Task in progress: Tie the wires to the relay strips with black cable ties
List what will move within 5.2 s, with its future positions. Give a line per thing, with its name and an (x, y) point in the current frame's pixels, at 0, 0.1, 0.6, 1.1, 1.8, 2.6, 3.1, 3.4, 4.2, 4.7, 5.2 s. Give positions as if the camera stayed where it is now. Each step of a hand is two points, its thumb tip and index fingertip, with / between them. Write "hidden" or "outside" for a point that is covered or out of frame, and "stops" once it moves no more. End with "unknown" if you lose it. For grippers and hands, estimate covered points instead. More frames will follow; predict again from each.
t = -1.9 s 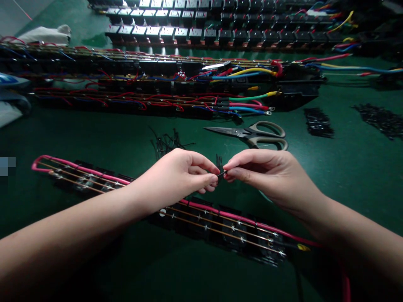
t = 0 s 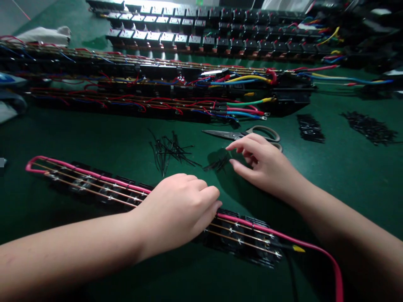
small bunch of black cable ties: (218, 165) (218, 165) (213, 166) (211, 167) (224, 169) (228, 165) (229, 178) (228, 179) (224, 180) (229, 164) (226, 168)
left hand: (217, 200)/(211, 203) (217, 200)/(209, 205) (217, 198)/(206, 208) (217, 199)/(205, 209) (212, 178)/(209, 169) (220, 170)/(224, 173) (225, 182)/(235, 178) (220, 177)/(227, 177) (216, 177)/(222, 180) (221, 160)/(226, 161) (215, 165)/(219, 167)
right hand: (229, 160)/(224, 153) (231, 164)/(220, 156) (225, 166)/(220, 165) (223, 168)/(220, 169) (233, 178)/(230, 176) (227, 177)/(227, 174) (234, 190)/(230, 184) (227, 185)/(225, 179) (224, 187)/(221, 189) (220, 171)/(219, 170) (215, 172)/(216, 175)

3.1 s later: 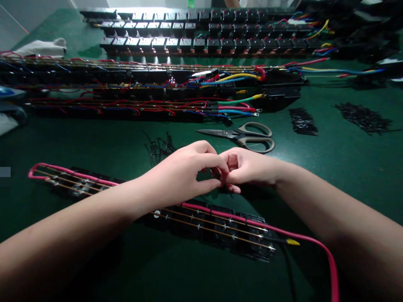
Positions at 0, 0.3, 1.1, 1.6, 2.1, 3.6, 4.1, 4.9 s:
small bunch of black cable ties: (220, 174) (219, 175) (216, 176) (219, 161) (218, 165) (216, 162) (213, 162) (219, 164)
left hand: (217, 179)/(226, 174) (213, 174)/(220, 173) (209, 174)/(215, 177) (212, 157)/(216, 158) (207, 162)/(211, 164) (208, 155)/(212, 159) (209, 153)/(209, 155) (210, 161)/(211, 164)
right hand: (226, 186)/(222, 180) (218, 181)/(217, 175) (216, 183)/(214, 186) (212, 169)/(212, 167) (208, 169)/(210, 172) (208, 166)/(207, 168) (208, 165)/(206, 168) (210, 167)/(210, 171)

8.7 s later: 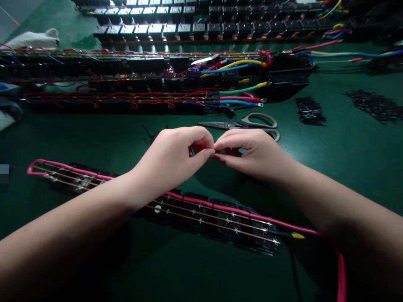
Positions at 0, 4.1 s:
right hand: (215, 156)/(209, 158) (344, 69)/(330, 67)

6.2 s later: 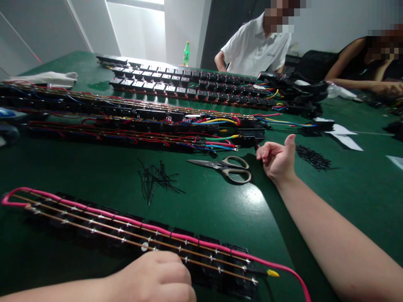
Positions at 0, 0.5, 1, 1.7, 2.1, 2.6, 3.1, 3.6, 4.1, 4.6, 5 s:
black relay strip with copper rails and thick red wire: (144, 240) (144, 240) (135, 241) (139, 226) (144, 223) (146, 220) (144, 218) (147, 217) (147, 215) stops
right hand: (296, 133)/(266, 157) (295, 136)/(265, 158) (301, 160)/(271, 188) (263, 222)/(256, 217) (247, 244)/(240, 221) (244, 240)/(239, 220) (245, 242)/(239, 221) (245, 239)/(240, 219) (243, 236)/(237, 216) (243, 236)/(238, 216) (244, 260)/(233, 212)

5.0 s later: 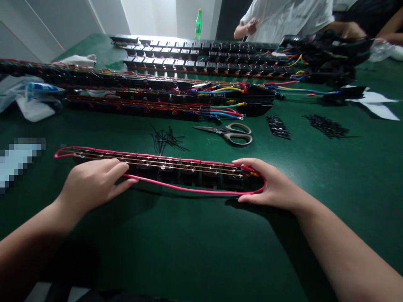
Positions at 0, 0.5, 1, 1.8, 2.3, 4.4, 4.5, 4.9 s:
black relay strip with copper rails and thick red wire: (162, 169) (163, 168) (157, 162) (161, 160) stops
left hand: (132, 178)/(123, 174) (127, 181)/(118, 182) (120, 160)/(112, 157) (198, 170)/(199, 166) (198, 165)/(203, 166) (202, 168)/(205, 156) stops
right hand: (238, 196)/(233, 163) (235, 182)/(234, 169) (224, 176)/(228, 168) (225, 177)/(228, 170) (226, 176)/(226, 167) (232, 178)/(232, 167) (232, 179)/(231, 166) (229, 187)/(223, 161)

